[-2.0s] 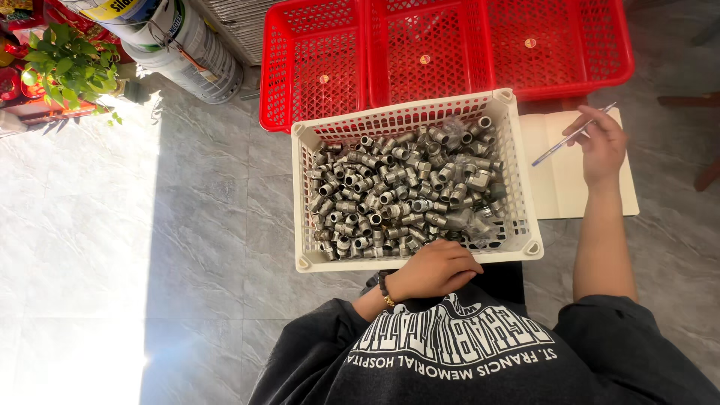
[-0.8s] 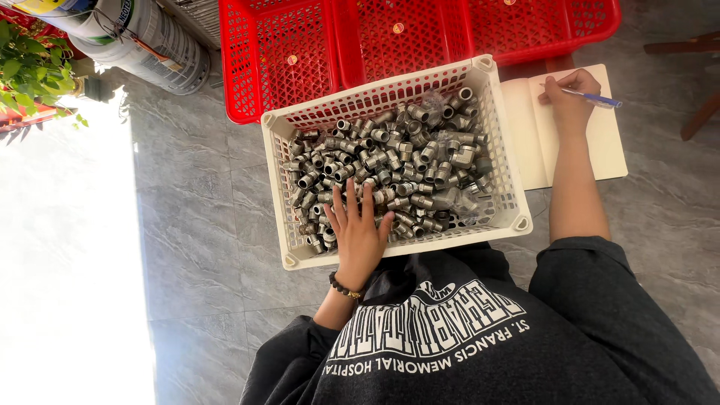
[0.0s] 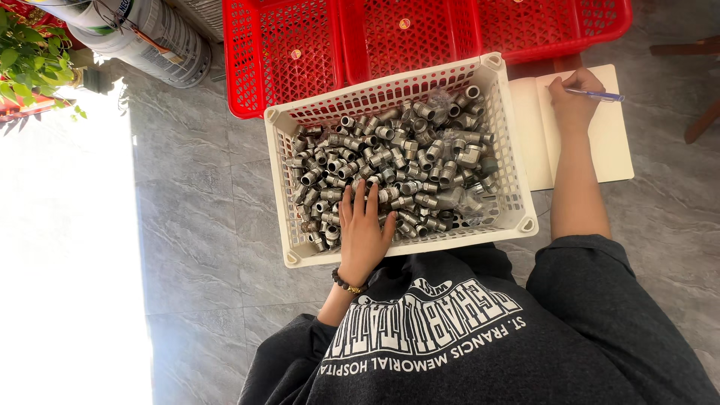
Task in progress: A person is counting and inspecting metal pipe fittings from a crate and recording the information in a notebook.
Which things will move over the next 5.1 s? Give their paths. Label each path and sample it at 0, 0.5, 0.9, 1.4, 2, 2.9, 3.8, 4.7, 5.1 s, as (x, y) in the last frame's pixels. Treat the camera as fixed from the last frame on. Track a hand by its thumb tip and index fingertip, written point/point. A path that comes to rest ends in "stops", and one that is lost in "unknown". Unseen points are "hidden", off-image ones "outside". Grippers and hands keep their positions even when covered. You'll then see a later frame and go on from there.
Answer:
blue ballpoint pen: (588, 93) (595, 94) (597, 93) (599, 91) (601, 93) (623, 108) (600, 140) stops
right hand: (556, 80)/(566, 90) (562, 80)/(571, 91) (562, 78)/(573, 91) (566, 81)/(576, 89) (569, 81)/(579, 89) (586, 86)/(592, 91) (568, 122)/(569, 130) stops

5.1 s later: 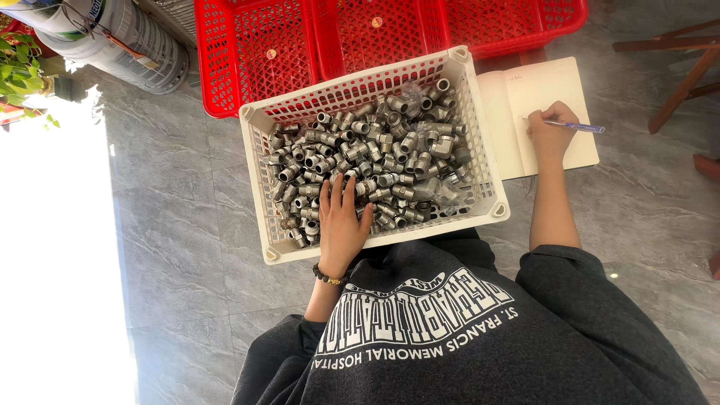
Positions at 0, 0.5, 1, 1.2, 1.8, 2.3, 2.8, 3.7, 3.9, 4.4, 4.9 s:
blue ballpoint pen: (567, 125) (570, 125) (570, 125) (574, 125) (578, 128) (577, 153) stops
right hand: (537, 113)/(538, 119) (540, 112)/(541, 116) (542, 114)/(542, 117) (543, 111)/(542, 115) (551, 114)/(557, 124) (543, 143)/(551, 152) (542, 138)/(550, 152) (545, 139)/(553, 151) stops

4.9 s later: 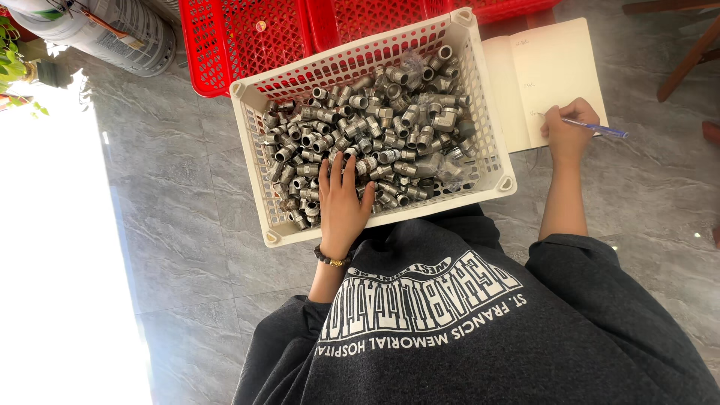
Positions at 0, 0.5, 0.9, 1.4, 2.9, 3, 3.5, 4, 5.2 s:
blue ballpoint pen: (586, 125) (590, 126) (590, 128) (592, 129) (593, 130) (602, 131) (558, 111) (511, 137) (511, 137)
left hand: (369, 183)/(353, 158) (369, 183)/(353, 158) (370, 183)/(353, 159) (369, 184)/(353, 160) (368, 186)/(351, 161) (368, 186)/(351, 160) (365, 184)/(349, 159) (366, 187)/(350, 162) (415, 135)/(414, 120)
right hand: (554, 111)/(562, 121) (556, 110)/(565, 120) (552, 104)/(560, 120) (559, 109)/(566, 122) (559, 109)/(568, 123) (570, 106)/(578, 118) (532, 78)/(552, 86) (534, 84)/(509, 80) (443, 144)/(440, 125)

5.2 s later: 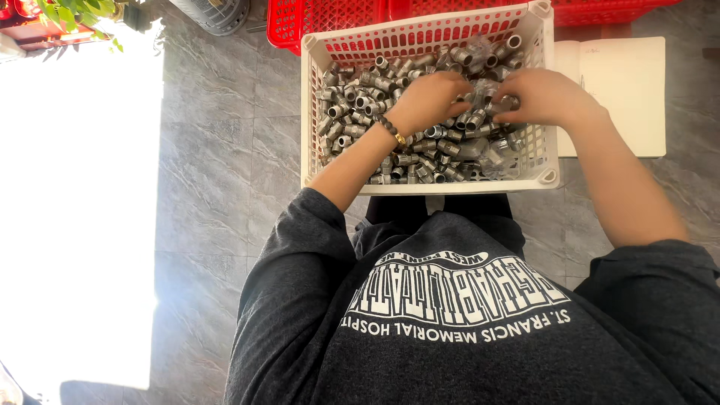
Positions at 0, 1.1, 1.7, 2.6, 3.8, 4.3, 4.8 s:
blue ballpoint pen: (580, 102) (580, 102) (580, 102) (580, 102) (580, 102) (580, 102) (615, 74)
metal elbow pipe fitting: (502, 105) (432, 57) (439, 66) (434, 67) (458, 37) outside outside
left hand: (469, 107)/(471, 93) (431, 71)/(425, 44) (433, 78)/(434, 52) (436, 80)/(433, 51) (459, 49)/(454, 26) outside outside
right hand: (495, 120)/(496, 103) (435, 77)/(439, 36) (436, 76)/(438, 50) (438, 80)/(438, 52) (463, 68)/(470, 26) (580, 106)/(591, 113) (599, 108)/(597, 110)

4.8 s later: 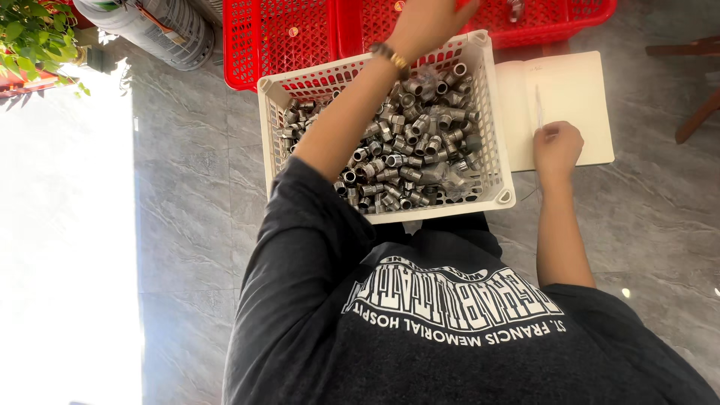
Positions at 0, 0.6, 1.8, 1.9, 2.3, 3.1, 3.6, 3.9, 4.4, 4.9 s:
blue ballpoint pen: (540, 115) (599, 115) (603, 154) (603, 154) (581, 144) (509, 144) stops
threaded metal pipe fitting: hidden hidden hidden hidden hidden hidden (431, 147) (413, 125) (406, 128) (406, 141)
left hand: outside/(470, 9) (421, 232)/(428, 216) (422, 226)/(427, 215) (422, 226)/(427, 214) (422, 227)/(427, 215) (434, 178)/(427, 154) (431, 157)/(429, 144) (403, 141)/(402, 119) (396, 145)/(396, 122) (399, 148)/(407, 128)
right hand: (544, 131)/(542, 132) (590, 111)/(600, 104) (571, 137)/(578, 146) (572, 140)/(579, 147) (554, 111)/(558, 114) (528, 94)/(514, 86) (457, 120)/(451, 111) (420, 150)/(415, 109) (408, 143)/(410, 120) (393, 152)/(396, 133)

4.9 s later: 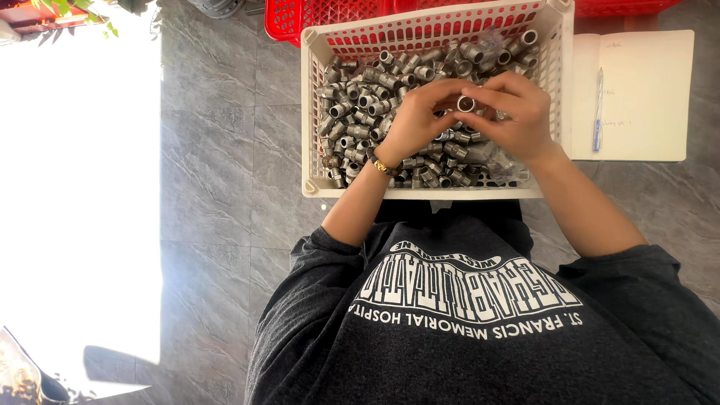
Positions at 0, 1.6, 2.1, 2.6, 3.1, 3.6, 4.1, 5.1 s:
blue ballpoint pen: (599, 110) (599, 110) (599, 110) (613, 84) (692, 85) (717, 79) (699, 52) (696, 51)
threaded metal pipe fitting: (467, 104) (471, 90) (419, 51) (364, 10) stops
left hand: (461, 111)/(475, 87) (457, 104)/(458, 80) unknown
right hand: (456, 114)/(464, 91) (478, 100)/(482, 79) (608, 83)/(621, 73) (614, 104)/(612, 103) (654, 101)/(650, 82) (715, 62)/(701, 68) (655, 31)/(670, 42) (663, 28)/(668, 41)

